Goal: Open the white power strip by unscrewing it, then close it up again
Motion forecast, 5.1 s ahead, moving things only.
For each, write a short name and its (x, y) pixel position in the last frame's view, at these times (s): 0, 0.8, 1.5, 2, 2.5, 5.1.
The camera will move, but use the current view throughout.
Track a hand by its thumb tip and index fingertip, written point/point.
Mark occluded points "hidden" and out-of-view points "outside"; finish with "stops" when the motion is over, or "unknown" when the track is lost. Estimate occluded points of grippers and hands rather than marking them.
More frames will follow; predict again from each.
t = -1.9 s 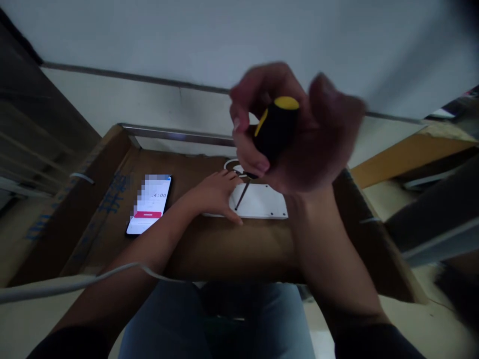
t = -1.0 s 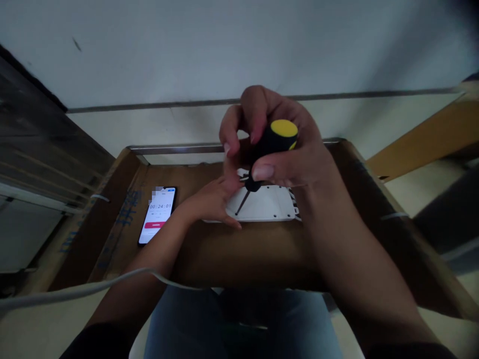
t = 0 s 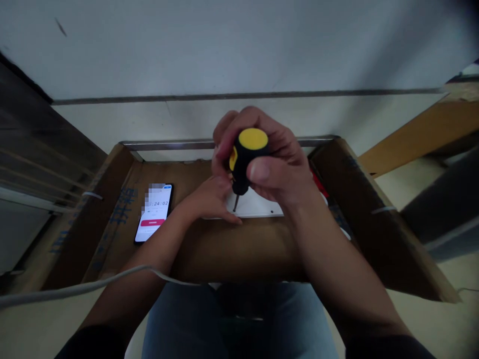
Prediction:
black and yellow screwdriver: (243, 168) (244, 153) (238, 164) (255, 157) (265, 154) (265, 162)
left hand: (243, 225)/(244, 182) (241, 223)/(245, 187) (242, 224)/(247, 188) (242, 226)/(245, 184) (251, 209)/(240, 200) unknown
right hand: (231, 172)/(233, 151) (246, 95)/(228, 110) (221, 169)/(237, 141) (233, 164)/(260, 134) (250, 158)/(270, 133) (250, 132)/(246, 126)

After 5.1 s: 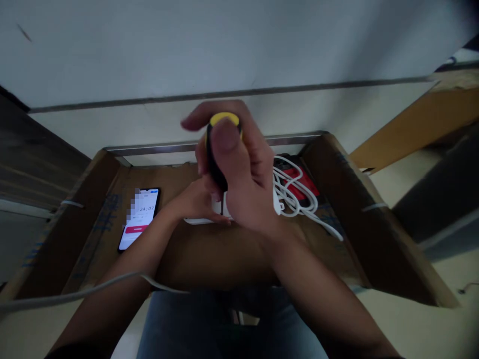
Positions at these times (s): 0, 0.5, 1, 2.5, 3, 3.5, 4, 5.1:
black and yellow screwdriver: (217, 165) (220, 159) (204, 168) (218, 152) (211, 145) (212, 146) (208, 147) (207, 118)
right hand: (192, 132)/(190, 126) (172, 129)/(209, 147) (160, 87)/(198, 157) outside/(229, 103) (223, 19)/(225, 108) (225, 22)/(220, 110) outside/(221, 109) (134, 47)/(163, 73)

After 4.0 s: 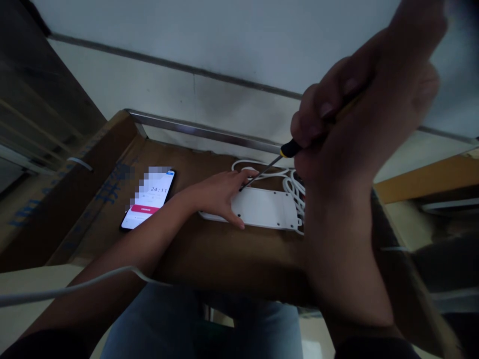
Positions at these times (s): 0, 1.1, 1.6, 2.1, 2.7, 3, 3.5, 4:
black and yellow screwdriver: (296, 146) (286, 111) (286, 113) (276, 114) (277, 120) (296, 114) (291, 114) (295, 128)
left hand: (244, 229)/(258, 176) (253, 183)/(249, 186) (254, 179)/(244, 180) (261, 181)/(241, 174) (264, 181)/(244, 170) (261, 177)/(250, 172) stops

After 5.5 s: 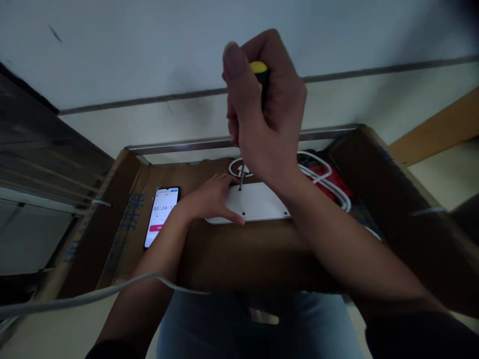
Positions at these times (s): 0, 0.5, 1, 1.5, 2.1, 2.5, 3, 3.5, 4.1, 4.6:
black and yellow screwdriver: (253, 112) (253, 127) (227, 133) (245, 119) (242, 139) (244, 127) (232, 132) (250, 116) (240, 128) (242, 120)
right hand: (226, 39)/(240, 87) (218, 99)/(239, 101) (203, 79)/(222, 109) (177, 60)/(227, 87) (218, 124)/(230, 127) (217, 87)/(230, 106) (206, 87)/(225, 115) (188, 87)/(216, 103) (218, 95)/(231, 91) (232, 63)/(235, 102)

